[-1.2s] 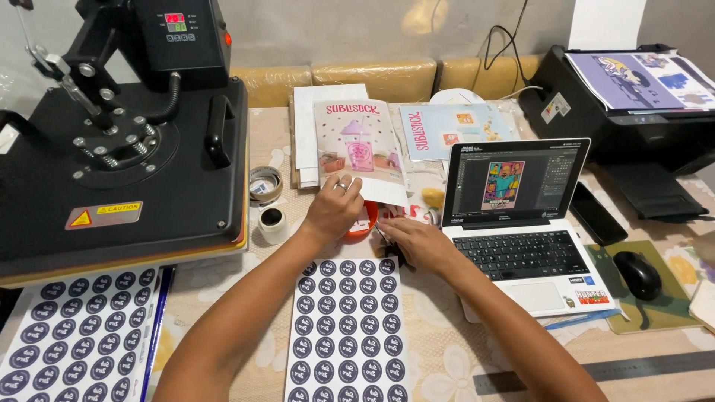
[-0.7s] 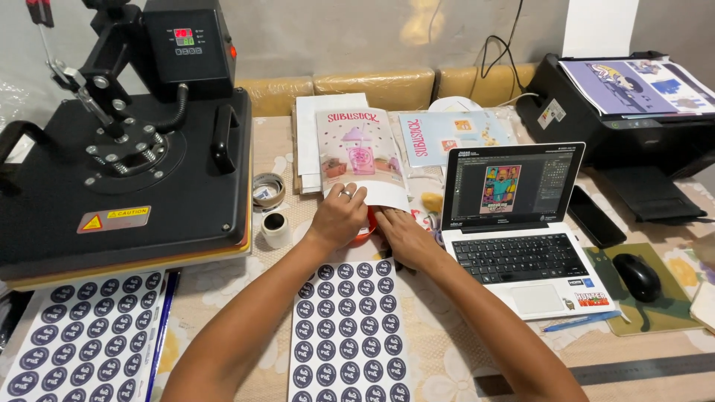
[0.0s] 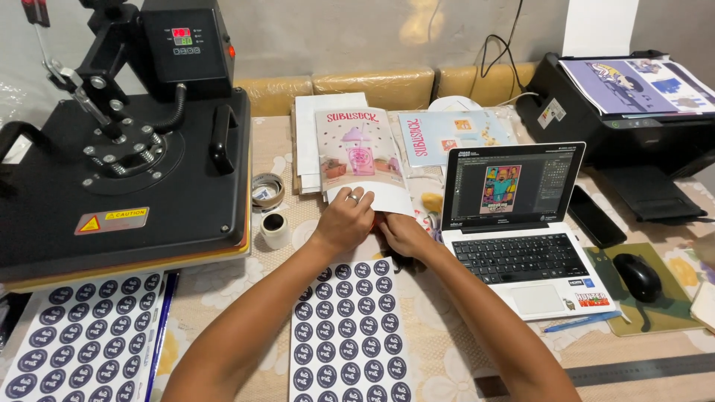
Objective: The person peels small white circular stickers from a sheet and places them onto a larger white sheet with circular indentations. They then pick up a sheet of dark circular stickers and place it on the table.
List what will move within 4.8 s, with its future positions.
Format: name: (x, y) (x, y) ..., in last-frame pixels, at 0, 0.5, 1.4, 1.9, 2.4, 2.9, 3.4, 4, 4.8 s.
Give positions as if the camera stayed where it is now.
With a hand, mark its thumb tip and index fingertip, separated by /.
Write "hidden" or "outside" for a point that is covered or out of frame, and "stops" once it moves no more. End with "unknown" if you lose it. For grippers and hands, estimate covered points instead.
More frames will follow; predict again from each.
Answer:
white sheet with grey watermarked backing: (377, 198) (376, 201) (384, 204) (422, 168) (380, 164) (390, 199) (386, 216) (258, 300) (341, 347)
left hand: (370, 209)/(364, 216) (381, 223)/(373, 230) (395, 225)/(392, 226) (382, 153)/(375, 149) (301, 156)/(301, 148) (289, 177)/(298, 142) (288, 192)/(308, 182) (185, 244)/(198, 237) (297, 294)/(303, 298)
right hand: (376, 223)/(386, 226) (382, 237)/(391, 239) (385, 219)/(391, 207) (407, 202)/(423, 197) (471, 213)/(463, 218) (512, 257)/(506, 271) (493, 273)/(491, 267) (416, 351)/(408, 339) (408, 328)/(401, 303)

